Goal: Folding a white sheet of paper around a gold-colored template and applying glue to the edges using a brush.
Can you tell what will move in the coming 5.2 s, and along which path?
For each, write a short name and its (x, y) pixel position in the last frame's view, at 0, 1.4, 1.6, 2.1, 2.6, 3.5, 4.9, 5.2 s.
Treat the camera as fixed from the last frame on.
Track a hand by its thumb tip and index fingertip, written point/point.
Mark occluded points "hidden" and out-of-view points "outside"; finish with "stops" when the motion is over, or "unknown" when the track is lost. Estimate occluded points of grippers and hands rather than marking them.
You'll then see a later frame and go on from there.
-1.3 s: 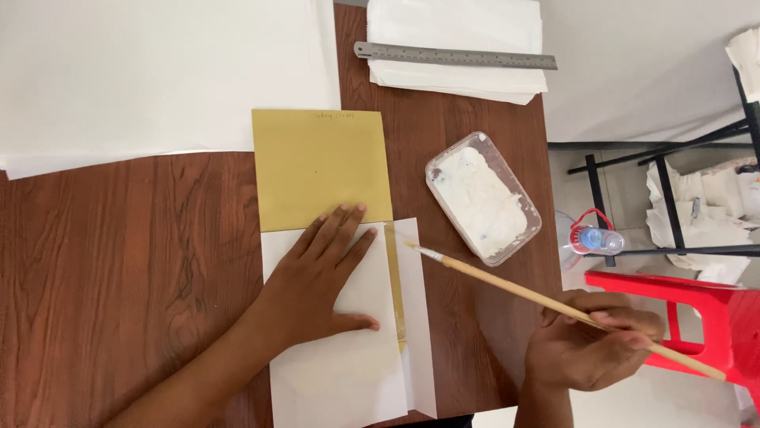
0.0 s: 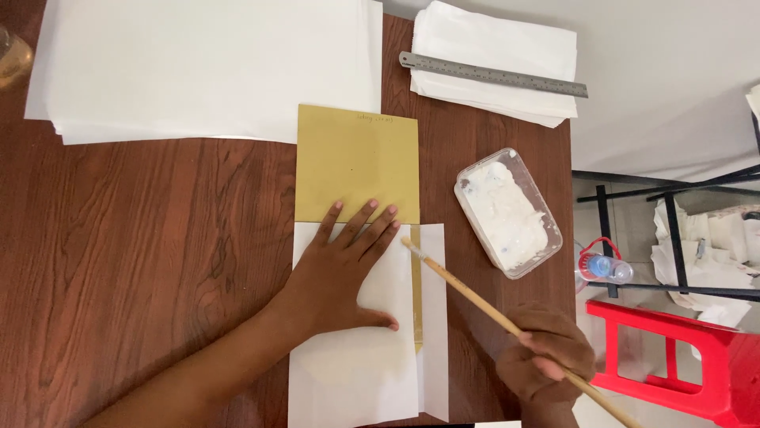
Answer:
long wooden glue brush: (513, 329) (516, 362) (502, 338) (520, 362) (497, 337) (572, 321) (492, 345) (548, 398)
right hand: (554, 367)/(528, 342) (551, 402)/(519, 368) (523, 375)/(501, 342) (559, 412)/(520, 368) (552, 414)/(517, 363) (623, 338)/(569, 321) (513, 371)/(490, 339) outside/(560, 396)

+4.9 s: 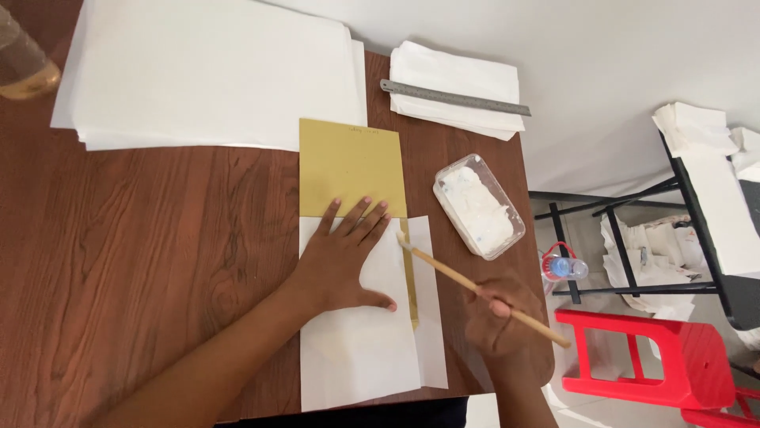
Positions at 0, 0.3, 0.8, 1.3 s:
long wooden glue brush: (481, 291) (529, 328) (510, 302) (518, 243)
right hand: (500, 304)/(478, 292) (569, 340)/(537, 330) (541, 305)/(508, 305) (534, 238)/(508, 243)

